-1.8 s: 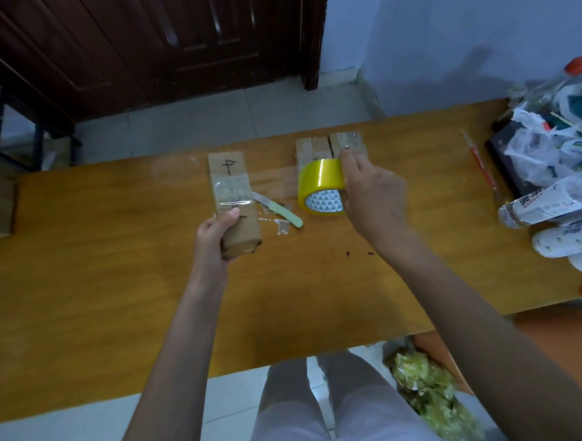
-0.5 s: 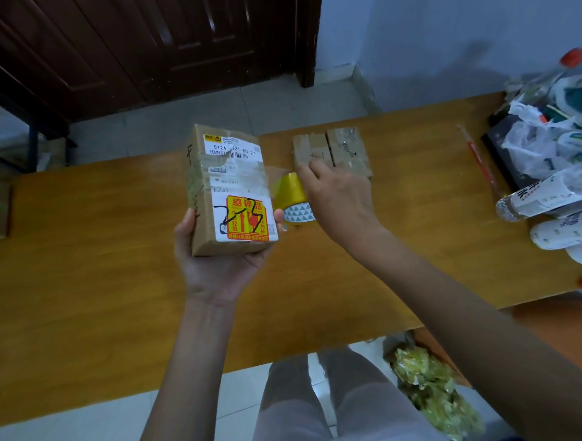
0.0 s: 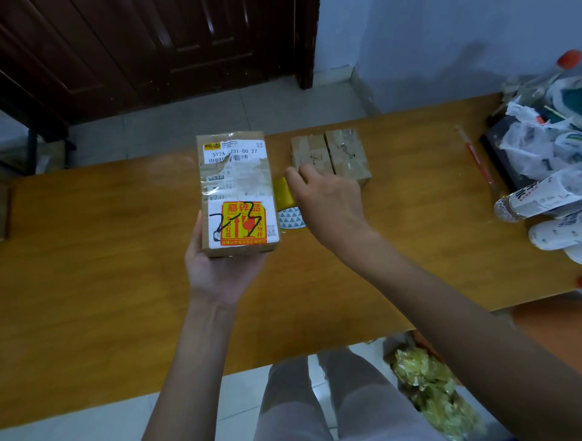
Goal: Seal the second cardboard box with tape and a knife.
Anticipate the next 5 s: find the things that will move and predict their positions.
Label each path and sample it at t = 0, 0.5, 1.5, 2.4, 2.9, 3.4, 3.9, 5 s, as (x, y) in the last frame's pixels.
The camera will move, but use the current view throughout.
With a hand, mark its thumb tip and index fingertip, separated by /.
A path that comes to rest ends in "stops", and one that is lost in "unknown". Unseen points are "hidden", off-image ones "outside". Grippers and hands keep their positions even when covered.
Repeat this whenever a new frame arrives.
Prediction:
cardboard box with yellow-red stickers: hidden (246, 205) (252, 203) (224, 187) (227, 178) (236, 185) (246, 252) (259, 268)
yellow tape roll: (293, 203) (295, 200) (308, 185) (312, 184) (298, 180) (292, 190) (299, 237) (303, 255)
right hand: (323, 192)/(300, 175) (326, 187)/(305, 184) (324, 193)/(325, 175) (339, 185)/(328, 170) (327, 171)/(308, 154) (316, 179)/(300, 164) (322, 239)/(311, 223) (323, 266)/(314, 241)

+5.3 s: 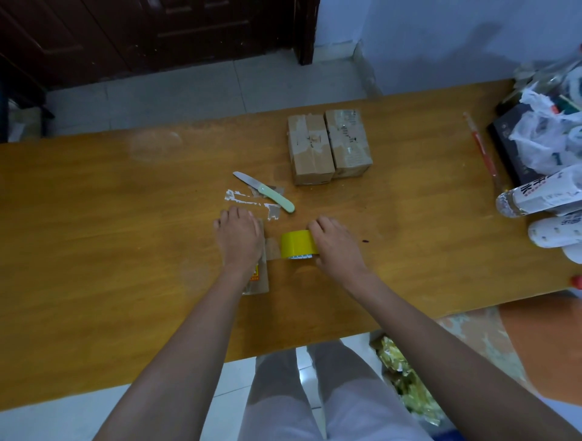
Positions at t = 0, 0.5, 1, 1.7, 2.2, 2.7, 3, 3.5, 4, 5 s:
cardboard box with yellow-red stickers: (248, 257) (245, 255) (227, 251) (218, 251) (219, 250) (219, 250) (219, 250) (218, 250) (213, 250) (213, 250)
yellow tape roll: (300, 245) (302, 235) (310, 221) (342, 217) (327, 214) (302, 217) stops
knife with pale green handle: (265, 191) (265, 191) (265, 191) (265, 191) (265, 191) (256, 186) (255, 166) (257, 244) (251, 252) (249, 254)
left hand: (247, 214)/(243, 221) (239, 213)/(236, 220) (217, 209)/(215, 217) (210, 210)/(209, 219) (214, 210)/(212, 218) (213, 211)/(212, 220) (214, 211)/(214, 220) (214, 210)/(213, 219) (207, 210)/(206, 218) (209, 209)/(207, 218)
right hand: (318, 255)/(309, 228) (326, 242)/(321, 220) (333, 230)/(327, 203) (369, 224)/(350, 207) (303, 237)/(324, 184) (282, 197)/(279, 189) (265, 183)/(269, 176) (260, 256)/(266, 255) (251, 265)/(257, 259) (248, 267)/(257, 255)

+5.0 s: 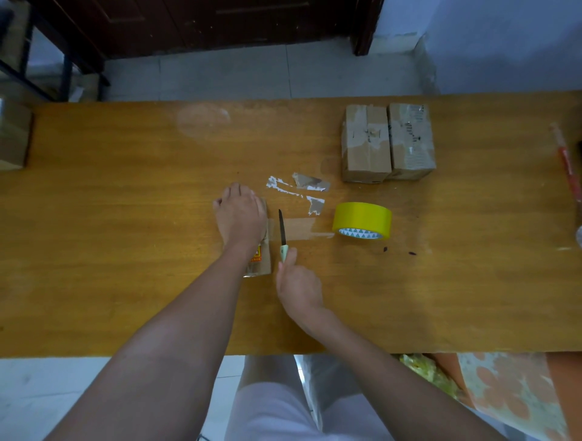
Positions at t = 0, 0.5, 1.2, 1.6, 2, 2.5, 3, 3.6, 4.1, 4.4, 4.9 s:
cardboard box with yellow-red stickers: (249, 238) (249, 240) (249, 239) (249, 239) (244, 237) (241, 236) (240, 237) (238, 236) (283, 207) (297, 203) (297, 195)
knife with pale green handle: (285, 247) (281, 256) (294, 183) (279, 168) (271, 169) (271, 169) (271, 169) (271, 169) (271, 169) hidden hidden
left hand: (250, 194)/(246, 203) (249, 193)/(246, 202) (246, 194)/(245, 203) (247, 194)/(245, 201) (230, 189)/(236, 204) (226, 190)/(233, 204) (225, 190)/(233, 204) (229, 187)/(234, 202) (282, 184)/(264, 180) (294, 180)/(290, 175) (266, 150)/(285, 167)
right hand: (282, 261)/(292, 249) (279, 266)/(286, 259) (289, 194)/(303, 185) (284, 184)/(290, 172) (263, 216)/(268, 220) (255, 227)/(258, 222) (252, 221)/(256, 227) (240, 221)/(244, 230) (298, 192)/(290, 197) (308, 175)/(313, 189) (310, 159)/(312, 178)

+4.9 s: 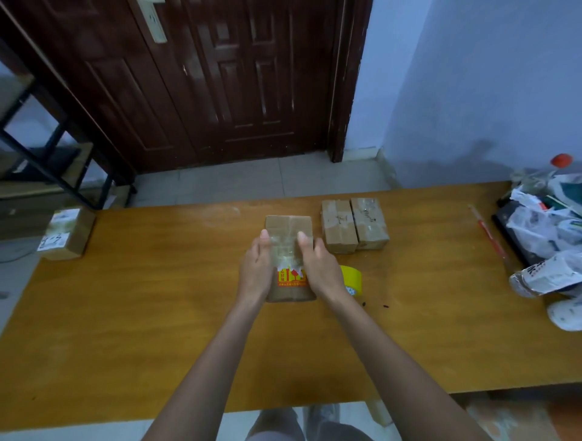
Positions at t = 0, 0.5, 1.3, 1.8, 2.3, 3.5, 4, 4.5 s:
cardboard box with yellow-red stickers: (289, 257) (280, 250) (278, 242) (290, 239) (274, 232) (284, 237) (283, 242) (279, 242)
left hand: (269, 231)/(281, 241) (258, 223)/(274, 233) (257, 228)/(272, 236) (263, 219)/(289, 225) (243, 219)/(262, 222) (273, 220)/(272, 229) (263, 215)/(275, 237) (275, 229)/(277, 228)
right hand: (295, 234)/(298, 247) (291, 224)/(296, 243) (293, 230)/(290, 254) (312, 211)/(290, 220) (316, 214)/(308, 225) (290, 213)/(279, 230) (297, 218)/(292, 240) (277, 231)/(281, 224)

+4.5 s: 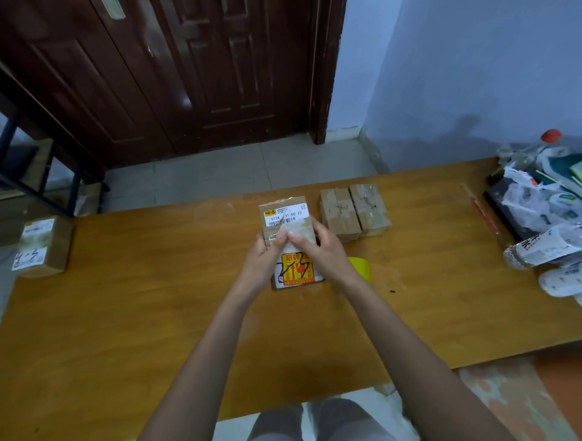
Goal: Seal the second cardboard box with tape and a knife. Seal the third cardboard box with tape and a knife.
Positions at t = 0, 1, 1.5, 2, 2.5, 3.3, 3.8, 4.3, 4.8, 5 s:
cardboard box with yellow-red stickers: (291, 243) (302, 248) (180, 320) outside outside (74, 242) (95, 235) (87, 240) stops
left hand: (287, 230)/(285, 227) (295, 266)/(292, 258) (142, 363)/(148, 346) outside outside outside (13, 256)/(19, 253) (12, 258)/(16, 249) outside outside
right hand: (289, 232)/(290, 223) (334, 245)/(333, 233) (191, 331)/(202, 307) outside/(21, 381) outside (70, 233)/(76, 233) (89, 228)/(96, 227) (86, 227)/(92, 229) (60, 220)/(75, 220) (60, 246)/(74, 244)

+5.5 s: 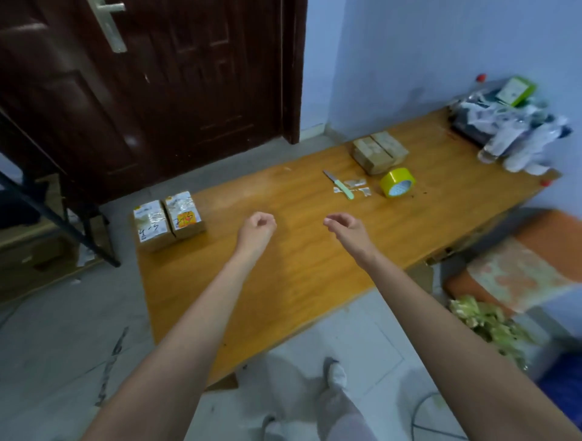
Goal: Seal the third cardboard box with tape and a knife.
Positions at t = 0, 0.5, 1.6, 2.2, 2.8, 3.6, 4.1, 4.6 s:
yellow tape roll: (397, 183) (397, 183) (397, 183) (397, 183) (397, 183) (393, 184) (404, 166) (428, 137)
plain brown cardboard box: (372, 155) (372, 155) (372, 155) (368, 156) (356, 154) (352, 215) (354, 216) (356, 215)
left hand: (276, 220)/(279, 220) (380, 206)/(389, 203) (363, 156)/(364, 156) (372, 158)/(364, 163) (357, 162)/(349, 167) (352, 220)/(343, 222) (359, 212)/(345, 220) (364, 210)/(349, 216)
right hand: (329, 218)/(328, 217) (437, 192)/(432, 194) (388, 142)/(384, 143) (378, 150)/(373, 150) (375, 145)/(373, 142) (382, 173)/(385, 175) (393, 156)/(404, 160) (423, 125)/(441, 127)

